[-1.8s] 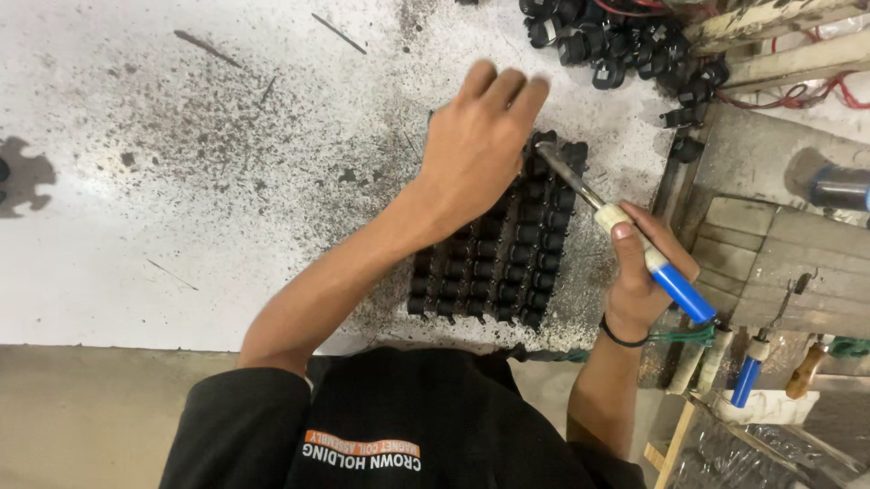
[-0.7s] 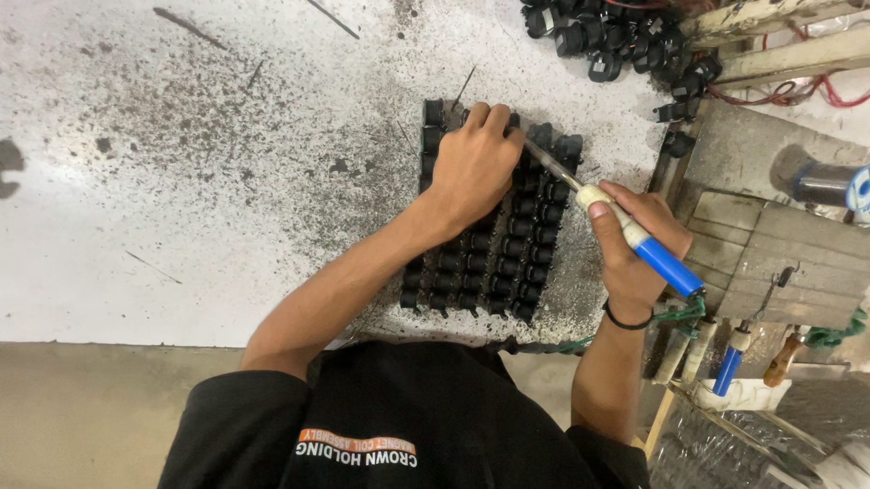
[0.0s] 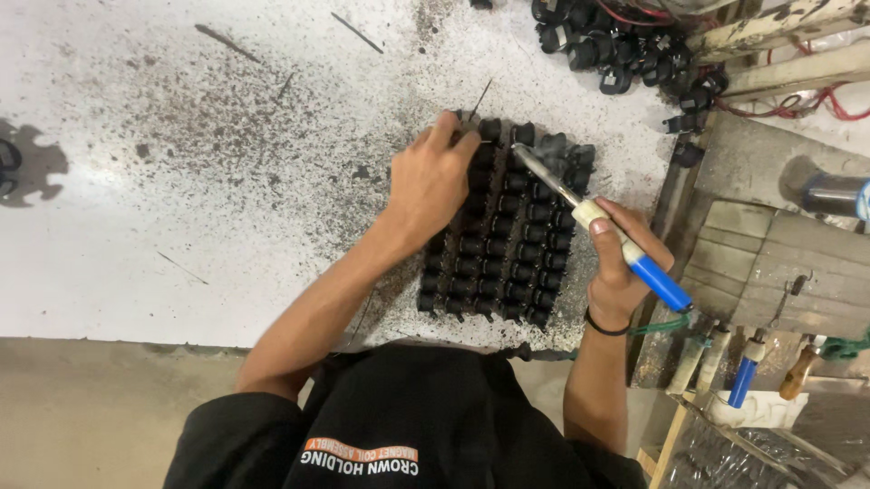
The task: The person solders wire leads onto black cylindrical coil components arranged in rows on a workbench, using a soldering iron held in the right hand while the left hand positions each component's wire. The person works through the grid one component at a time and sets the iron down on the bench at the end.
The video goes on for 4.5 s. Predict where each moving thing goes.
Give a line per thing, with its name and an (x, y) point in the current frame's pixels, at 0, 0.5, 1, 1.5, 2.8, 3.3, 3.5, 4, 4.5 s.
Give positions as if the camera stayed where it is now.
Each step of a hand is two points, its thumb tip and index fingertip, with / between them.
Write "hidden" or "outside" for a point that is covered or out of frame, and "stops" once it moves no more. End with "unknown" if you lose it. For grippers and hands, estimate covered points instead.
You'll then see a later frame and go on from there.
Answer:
blue-handled soldering iron: (612, 235) (593, 220) (589, 215) (587, 214) (584, 249) (575, 247) (576, 249) (579, 281) (559, 282)
thin solder wire: hidden (494, 142) hidden hidden (486, 167) (485, 178) (484, 183) (483, 193) hidden
left hand: (456, 151)/(474, 134) (468, 158)/(474, 146) (471, 156)/(476, 144) (473, 140)/(486, 123) (463, 178)/(470, 168) (472, 184)/(478, 174) (469, 185)/(482, 170) (457, 212)/(469, 190) (466, 210)/(478, 193)
right hand: (599, 222)/(605, 200) (576, 209)/(585, 184) (568, 198)/(578, 177) (564, 197)/(577, 177) (567, 236)/(575, 217) (554, 232)/(566, 212) (557, 235)/(571, 215) (563, 268)/(574, 244) (537, 260)/(552, 244)

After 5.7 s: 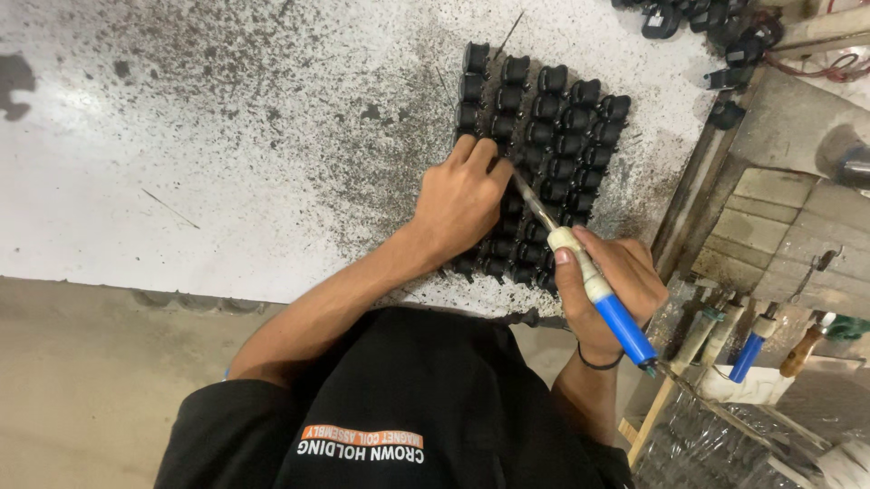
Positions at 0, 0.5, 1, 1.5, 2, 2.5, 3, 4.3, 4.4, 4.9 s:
blue-handled soldering iron: (583, 270) (595, 299) (576, 292) (613, 306) (583, 317) (567, 317) (590, 328) (569, 336) stops
thin solder wire: hidden (493, 192) (489, 184) (484, 175) (492, 215) hidden hidden (494, 234) stops
left hand: (490, 188)/(498, 174) (462, 205)/(484, 182) (479, 213)/(491, 196) (469, 196)/(479, 181) (470, 227)/(481, 211) (475, 235)/(485, 217) (474, 234)/(489, 214) (471, 246)/(485, 229) (471, 242)/(484, 228) (481, 243)/(494, 229)
right hand: (564, 246)/(581, 228) (579, 285)/(593, 262) (555, 273)/(574, 256) (589, 289)/(601, 264) (565, 303)/(580, 279) (548, 296)/(564, 278) (569, 309)/(586, 289) (552, 321)/(566, 301) stops

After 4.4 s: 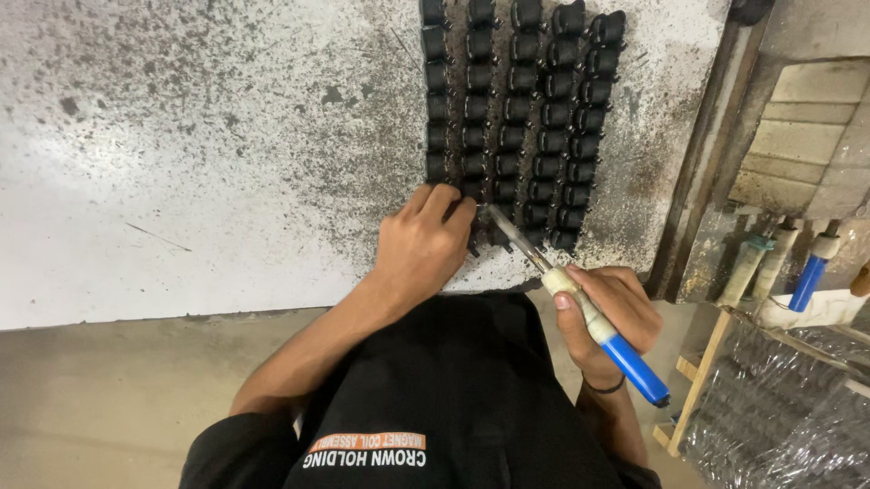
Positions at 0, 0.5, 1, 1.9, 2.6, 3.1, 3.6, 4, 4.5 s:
blue-handled soldering iron: (580, 306) (583, 307) (610, 321) (566, 334) (606, 337) (567, 357) (556, 360) (582, 364) (759, 370)
thin solder wire: (480, 205) (482, 207) (484, 209) (475, 231) (446, 228) (473, 254) (474, 250) (477, 261) (698, 429)
left hand: (458, 219)/(469, 201) (469, 218)/(479, 200) (463, 215)/(471, 203) (453, 244)/(465, 227) (433, 246)/(441, 232) (453, 264)/(462, 253) (456, 271)/(467, 252) (455, 274)/(467, 260) (686, 423)/(705, 422)
right hand: (558, 290)/(573, 265) (562, 291)/(575, 264) (588, 304)/(601, 277) (544, 318)/(558, 295) (583, 328)/(596, 301) (549, 341)/(561, 320) (531, 340)/(546, 318) (563, 345)/(577, 325) (795, 379)/(782, 346)

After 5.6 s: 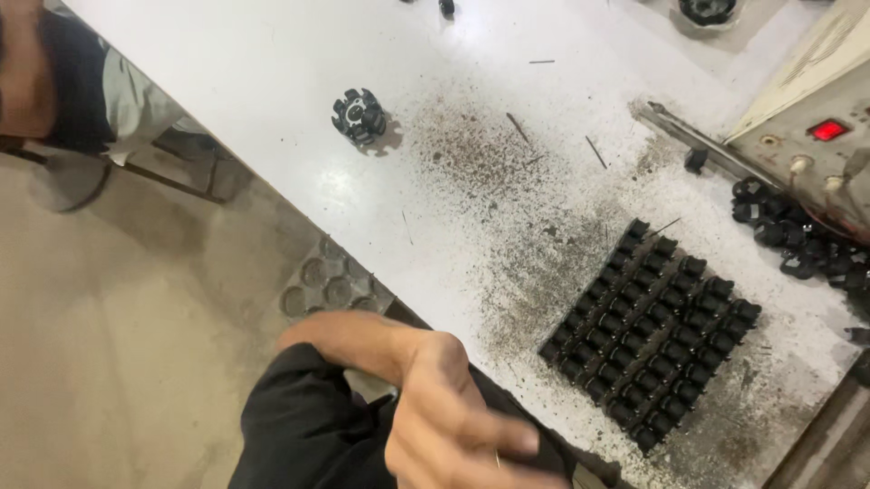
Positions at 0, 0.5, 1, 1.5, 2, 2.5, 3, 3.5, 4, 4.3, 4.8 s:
cream soldering iron with teal collar: hidden (653, 309) (654, 344) (645, 434) (577, 477) (577, 476) (604, 474) (587, 460) (616, 456) (606, 447) (599, 441)
thin solder wire: (496, 456) (464, 353) (446, 296) (435, 259) (561, 324) (556, 328) (570, 289) (572, 318) (591, 274) (583, 297) (584, 301)
left hand: (546, 463)/(554, 482) (601, 379)/(621, 377) (601, 380)/(616, 384) (508, 267)/(534, 253) (534, 323)/(554, 319) (535, 329)/(547, 324) (538, 291)/(560, 278) (550, 321)/(565, 313) (561, 280)/(580, 264) (559, 298)/(577, 290) (563, 304)/(576, 297)
right hand: (714, 410)/(735, 409) (638, 306)/(661, 302) (647, 322)/(670, 316) (646, 401)/(658, 379) (588, 423)/(603, 418) (578, 408)/(595, 404) (610, 416)/(626, 405) (595, 388)/(611, 385) (629, 389)/(640, 385) (619, 380)/(633, 378) (606, 367)/(621, 365)

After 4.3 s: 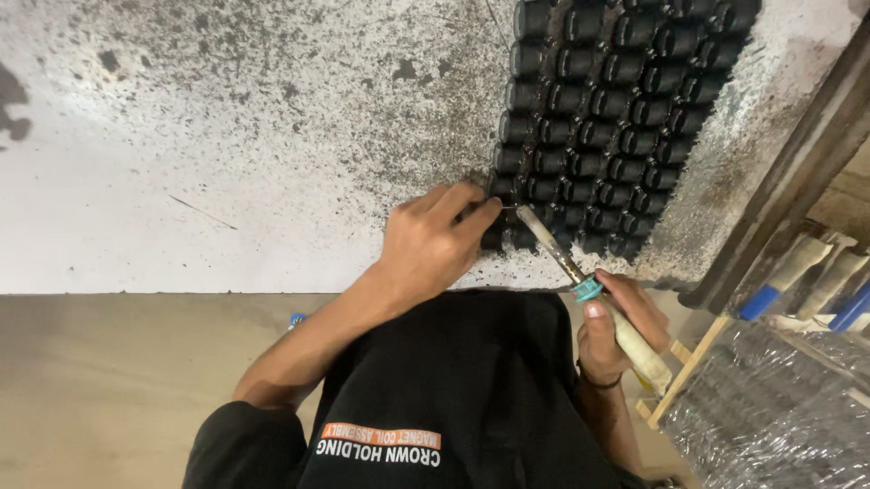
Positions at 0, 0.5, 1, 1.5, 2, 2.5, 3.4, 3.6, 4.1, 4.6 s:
cream soldering iron with teal collar: (591, 295) (580, 302) (609, 282) (569, 284) (622, 258) (581, 253) (627, 214) (610, 216) (647, 191) (629, 176)
thin solder wire: (507, 206) (510, 207) (518, 177) (517, 179) hidden hidden (529, 113) (533, 109) (547, 10) (534, 73)
left hand: (474, 224)/(494, 205) (484, 227)/(497, 209) (463, 206)/(492, 167) (487, 204)/(502, 181) (467, 178)/(506, 128) (493, 176)/(510, 148) (487, 134)/(513, 108) (495, 140)/(513, 116) (478, 77)/(511, 37) (494, 102)/(513, 74)
right hand: (596, 304)/(610, 273) (576, 304)/(592, 276) (618, 292)/(630, 260) (567, 291)/(586, 263) (630, 272)/(652, 243) (579, 257)/(599, 227) (635, 223)/(646, 191) (608, 213)/(626, 186) (661, 197)/(668, 165) (629, 181)/(653, 150)

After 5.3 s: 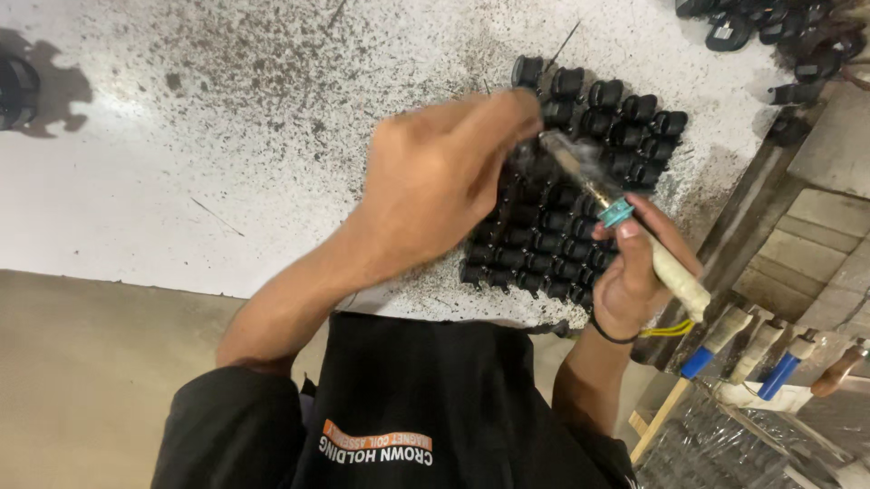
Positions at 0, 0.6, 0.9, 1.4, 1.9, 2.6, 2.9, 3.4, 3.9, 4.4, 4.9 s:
cream soldering iron with teal collar: (621, 219) (592, 199) (599, 203) (618, 167) (608, 168) (610, 172) (606, 174) (668, 169) (645, 159) stops
thin solder wire: (523, 128) (529, 117) (523, 120) (528, 79) (533, 88) (534, 92) (544, 88) (556, 81) (569, 74) (564, 78) (558, 72)
left hand: (493, 142)/(510, 135) (499, 136)/(512, 119) (504, 130)/(516, 116) (494, 95)/(515, 72) (500, 100)/(505, 93) (502, 107)/(509, 98) (510, 108)/(524, 94) (590, 50)/(654, 18) (539, 84)/(554, 72) (535, 88)/(549, 73) (526, 76)/(542, 69)
right hand: (628, 224)/(636, 198) (592, 196)/(607, 175) (598, 204)/(620, 178) (625, 172)/(634, 145) (608, 168)/(620, 142) (611, 171)/(625, 146) (601, 175)/(621, 149) (692, 170)/(668, 138) (645, 163)/(651, 133) stops

